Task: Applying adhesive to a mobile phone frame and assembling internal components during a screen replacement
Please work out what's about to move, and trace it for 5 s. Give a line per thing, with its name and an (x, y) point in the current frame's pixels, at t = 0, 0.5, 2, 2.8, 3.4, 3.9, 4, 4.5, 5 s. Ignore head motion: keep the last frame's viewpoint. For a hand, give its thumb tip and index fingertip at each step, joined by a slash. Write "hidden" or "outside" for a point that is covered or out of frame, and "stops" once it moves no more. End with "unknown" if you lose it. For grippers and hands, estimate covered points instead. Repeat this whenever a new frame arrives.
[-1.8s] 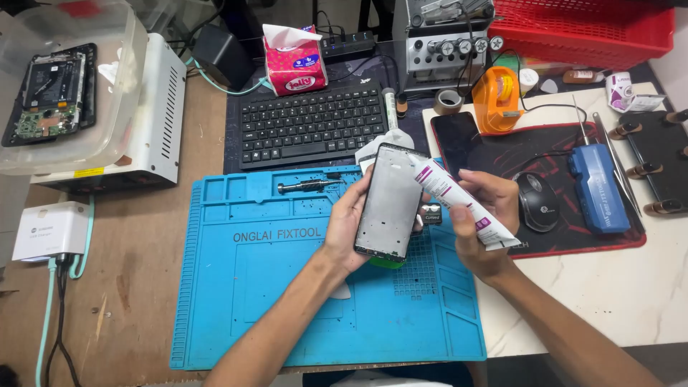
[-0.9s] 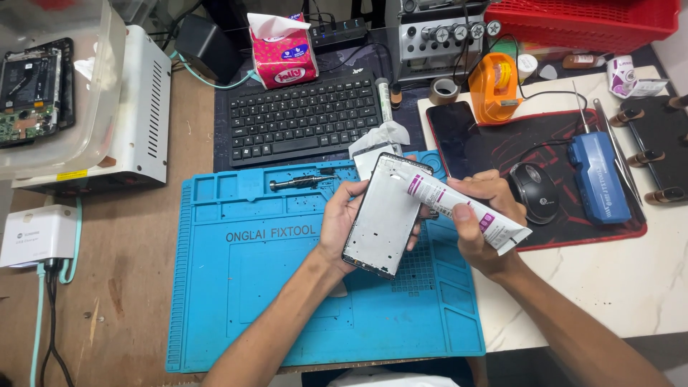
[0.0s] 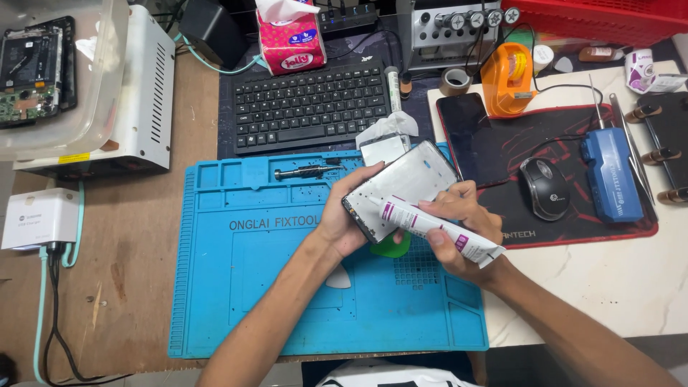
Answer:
left hand: (383, 167)/(413, 176) (394, 171)/(420, 178) (386, 162)/(408, 159) (384, 165)/(407, 152) (384, 165)/(408, 151) (386, 162)/(410, 148) stops

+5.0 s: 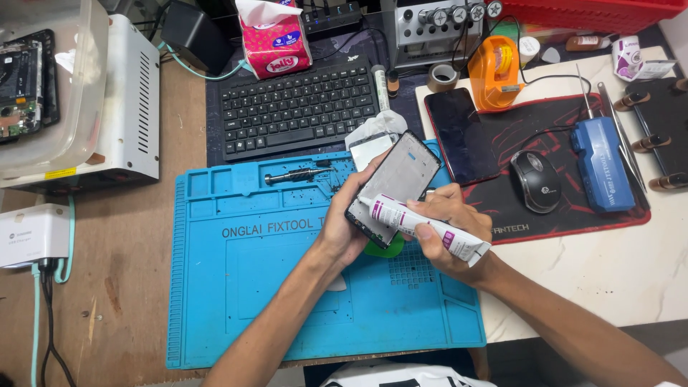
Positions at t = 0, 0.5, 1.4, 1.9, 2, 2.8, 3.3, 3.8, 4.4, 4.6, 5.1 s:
right hand: (418, 226)/(411, 208) (419, 225)/(411, 205) (421, 224)/(413, 206) (422, 224)/(415, 206) (422, 223)/(414, 207) (424, 219)/(416, 203) stops

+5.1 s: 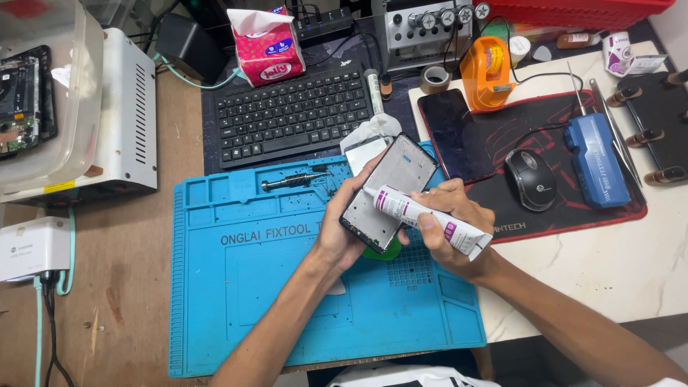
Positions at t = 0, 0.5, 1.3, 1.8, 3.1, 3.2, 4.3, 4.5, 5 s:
black and silver phone frame: (388, 192) (377, 178) (339, 208) (305, 248) stops
white and purple glue tube: (429, 220) (475, 175) (439, 151) (356, 222) (272, 221) (272, 220) (345, 188) (346, 189) (328, 191)
small black glue cap: (319, 168) (319, 168) (319, 168) (319, 168) (316, 164) (318, 163) (400, 161) (401, 166) (371, 170)
left hand: (363, 169)/(394, 147) (347, 159)/(376, 153) (320, 224)/(320, 207) (279, 237)/(268, 230) (287, 201)/(292, 206) (291, 200)/(292, 206) (362, 192)/(345, 182) (366, 192)/(348, 182) (358, 181)/(362, 170)
right hand: (420, 218)/(414, 203) (475, 175)/(473, 150) (448, 160)/(459, 125) (360, 224)/(347, 179) (319, 174)/(311, 163) (320, 173)/(312, 161) (401, 163)/(400, 153) (399, 168)/(398, 156) (374, 176)/(379, 166)

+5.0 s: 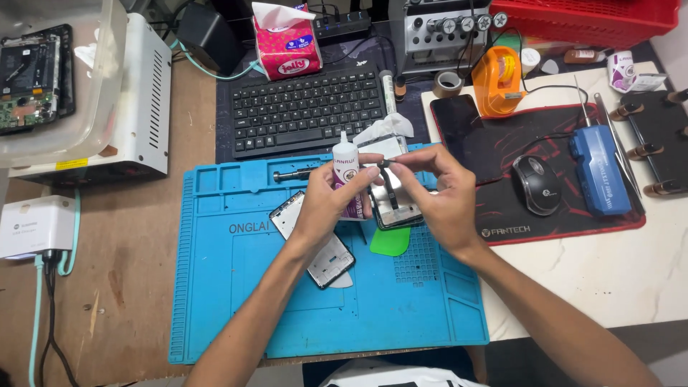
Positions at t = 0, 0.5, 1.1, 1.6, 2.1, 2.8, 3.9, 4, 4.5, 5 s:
white and purple glue tube: (347, 180) (331, 169) (350, 179) (355, 180) (360, 175) (345, 194) (356, 186) (356, 186) (341, 182) (341, 182)
small black glue cap: (387, 163) hidden hidden hidden hidden hidden hidden hidden (379, 174) (378, 176)
crumpled white tissue: (386, 128) (383, 126) (371, 150) (379, 166) (383, 163) (379, 171) (424, 139) (396, 147) (378, 113) (378, 113)
left hand: (378, 170)/(381, 161) (356, 168)/(356, 160) (366, 183)/(361, 165) (365, 188)/(359, 166) (345, 184)/(351, 169) (351, 212)/(363, 178) (376, 200)/(377, 178) (380, 199)/(382, 187) (371, 178)/(370, 161) (370, 176)/(370, 164)
right hand: (392, 167)/(398, 158) (409, 122)/(391, 109) (388, 148)/(388, 132) (401, 158)/(384, 148) (392, 169)/(390, 163) (390, 181)/(383, 185) (447, 137)/(441, 145) (418, 141)/(420, 145) (388, 169)/(382, 156) (379, 178)/(377, 166)

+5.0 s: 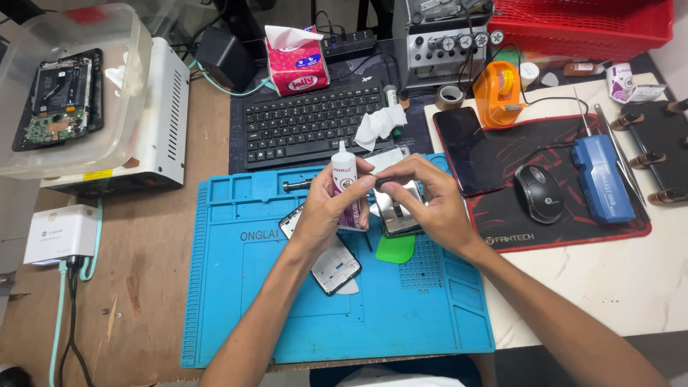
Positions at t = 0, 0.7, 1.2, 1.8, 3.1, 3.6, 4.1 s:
white and purple glue tube: (346, 189) (367, 191) stops
small black glue cap: (381, 184) (410, 164) (409, 170) stops
left hand: (373, 184)/(374, 173) (380, 197)/(369, 187) (379, 199)/(369, 189) (378, 198)/(368, 189) (375, 200)/(366, 181) stops
right hand: (382, 185)/(379, 175) (415, 160)/(411, 157) (412, 168)/(408, 163) stops

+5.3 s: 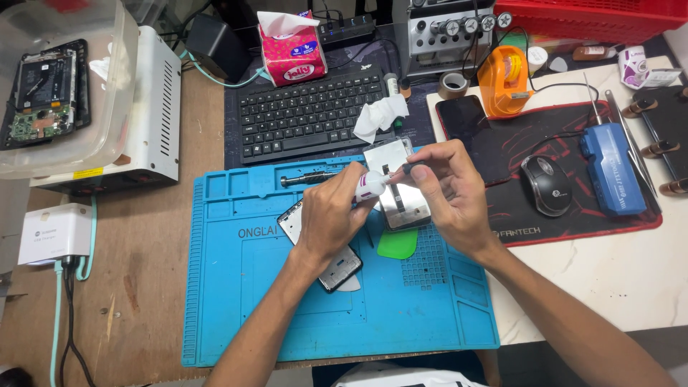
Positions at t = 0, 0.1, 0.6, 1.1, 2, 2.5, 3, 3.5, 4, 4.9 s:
white and purple glue tube: (365, 188) (365, 188) (366, 189) (366, 191) (366, 203) (365, 203) (366, 202) (365, 199) (371, 186) (370, 185)
small black glue cap: (410, 168) (410, 168) (410, 171) (411, 175) (412, 199) (413, 199) (412, 196) (399, 198) hidden hidden
right hand: (417, 167)/(411, 160) (418, 167)/(413, 158) (420, 167)/(415, 159) (421, 173)/(416, 163) (414, 202)/(411, 190) (415, 201)/(412, 190) (414, 200)/(411, 188) (403, 199)/(395, 195) (387, 178)/(408, 189) (389, 175)/(400, 201)

